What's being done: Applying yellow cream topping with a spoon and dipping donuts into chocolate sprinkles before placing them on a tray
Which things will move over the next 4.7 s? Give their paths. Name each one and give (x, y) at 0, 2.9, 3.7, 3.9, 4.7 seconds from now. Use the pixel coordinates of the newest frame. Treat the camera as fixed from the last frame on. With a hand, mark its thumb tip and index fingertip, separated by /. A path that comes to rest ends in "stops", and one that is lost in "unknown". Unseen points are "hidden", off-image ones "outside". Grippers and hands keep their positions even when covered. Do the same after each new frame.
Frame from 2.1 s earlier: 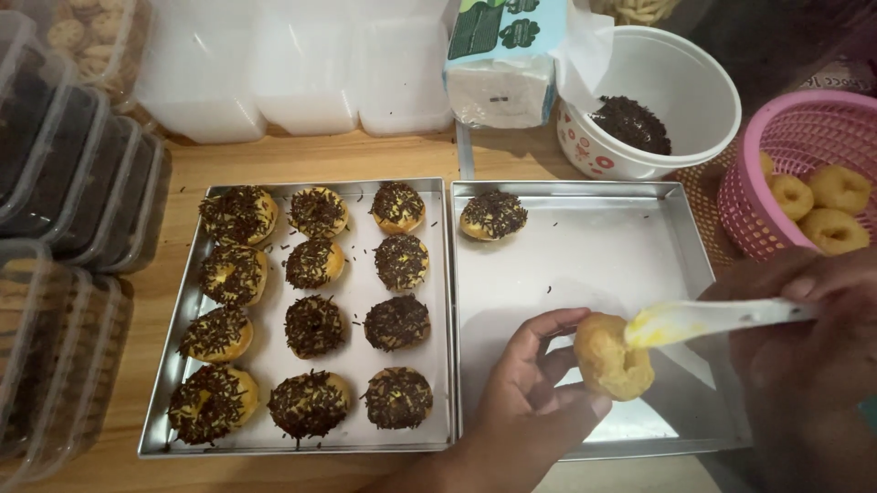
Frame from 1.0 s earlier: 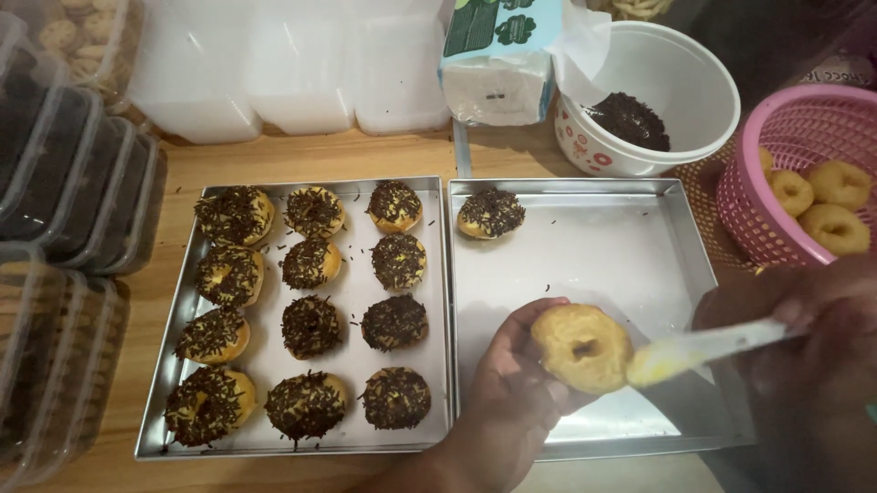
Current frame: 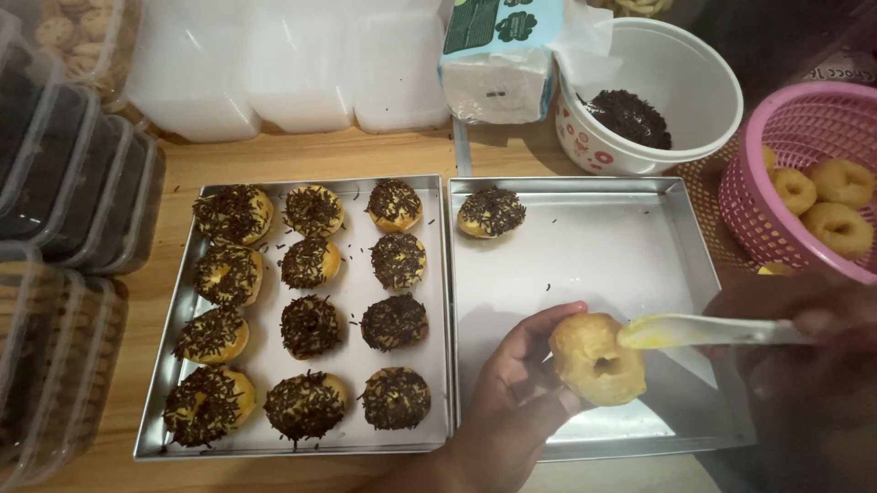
plain ring donut with yellow cream: (598, 359) (581, 344) (580, 341) (584, 339) (628, 384)
white plastic spoon: (713, 331) outside (876, 408) outside (787, 388)
left hand: (589, 394)/(578, 315) (579, 390)/(545, 318) (584, 384)/(546, 314) (587, 378)/(552, 309) (589, 407)/(625, 337)
right hand: (823, 273)/(820, 264) outside (847, 406)/(831, 372) outside (859, 402)/(821, 400)

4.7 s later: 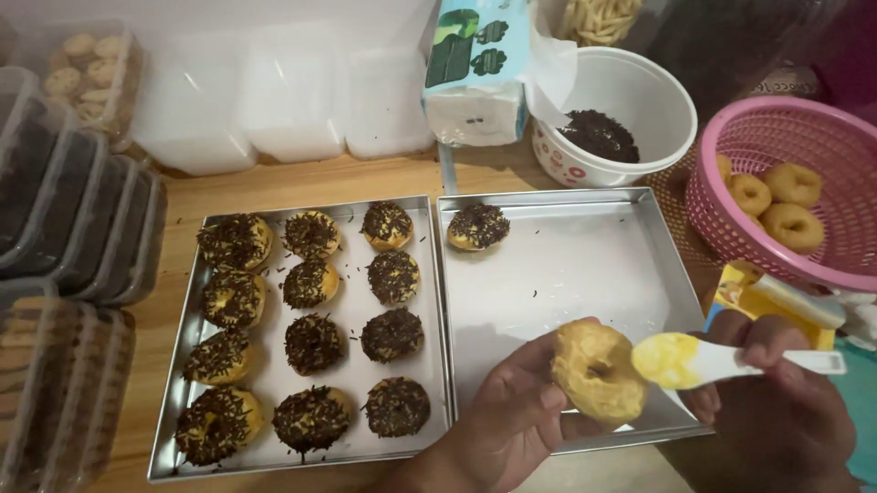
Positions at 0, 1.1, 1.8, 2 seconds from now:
plain ring donut with yellow cream: (599, 371) (594, 392) (607, 394) (614, 404)
white plastic spoon: (729, 362) (725, 389) (685, 362) (685, 344)
left hand: (564, 393)/(596, 330) (550, 410)/(608, 353) (570, 406)/(607, 347) (576, 418)/(617, 360)
right hand: (787, 368)/(756, 369) (756, 375)/(751, 392) (709, 297)/(683, 334) (715, 284)/(684, 319)

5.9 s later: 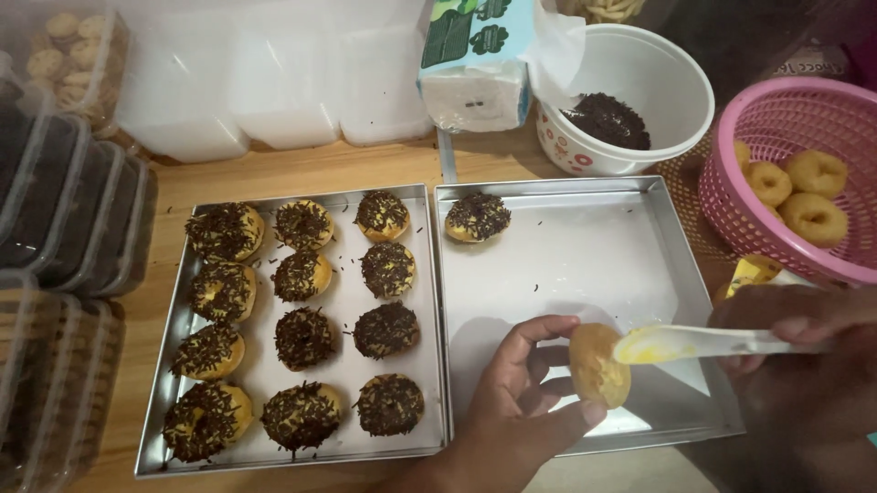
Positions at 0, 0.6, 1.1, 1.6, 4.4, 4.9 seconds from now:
plain ring donut with yellow cream: (599, 364) (584, 347) (591, 361) (591, 361) (575, 355) (560, 359)
white plastic spoon: (713, 341) (724, 326) (696, 350) (700, 337) hidden (720, 332)
left hand: (599, 411)/(576, 329) (588, 391)/(557, 316) (605, 412)/(567, 331) (600, 407)/(565, 331) (569, 396)/(548, 321) (534, 383)/(553, 313)
right hand: (787, 324)/(767, 346) (770, 292)/(779, 306) (842, 349)/(774, 331) (777, 345)/(741, 385) unknown

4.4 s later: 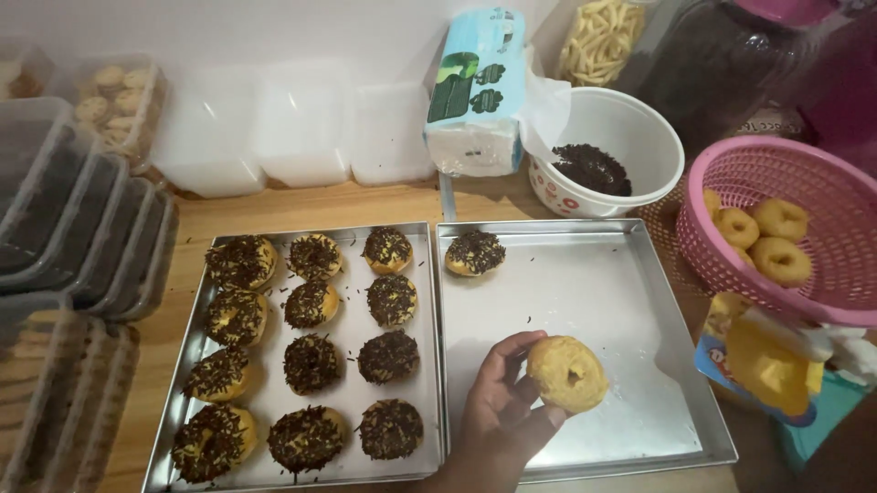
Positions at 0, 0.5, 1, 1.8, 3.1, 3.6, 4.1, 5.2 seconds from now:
plain ring donut with yellow cream: (567, 374) (553, 378) (553, 385) (549, 373) (575, 389) (575, 386) (556, 372) (552, 377)
white plastic spoon: hidden (691, 348) (681, 381) (674, 382) (668, 387) (737, 321) (854, 363) (834, 431)
left hand: (562, 412)/(543, 343) (529, 398)/(547, 336) (527, 399)/(553, 346) (520, 392)/(532, 346) (569, 423)/(558, 345) (571, 424)/(557, 347) (553, 408)/(534, 338) (548, 408)/(530, 343)

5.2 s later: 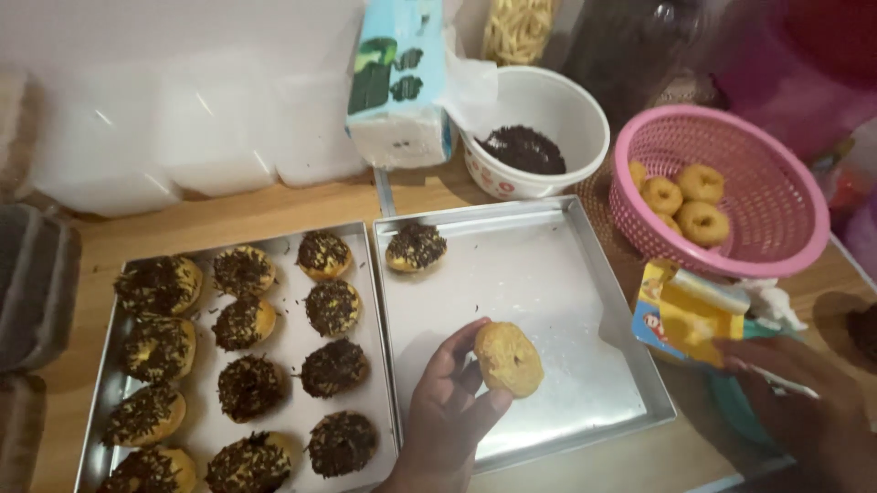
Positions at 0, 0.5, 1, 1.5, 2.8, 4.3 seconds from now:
plain ring donut with yellow cream: (507, 359) (502, 351) (500, 368) (505, 374) (509, 389) (521, 388)
white plastic spoon: (761, 370) (724, 307) (682, 235) (581, 299) (574, 338) (573, 327)
left hand: (505, 389)/(484, 327) (496, 381)/(483, 319) (464, 388)/(495, 330) (462, 374)/(513, 340) (464, 374)/(530, 346) (482, 385)/(526, 349)

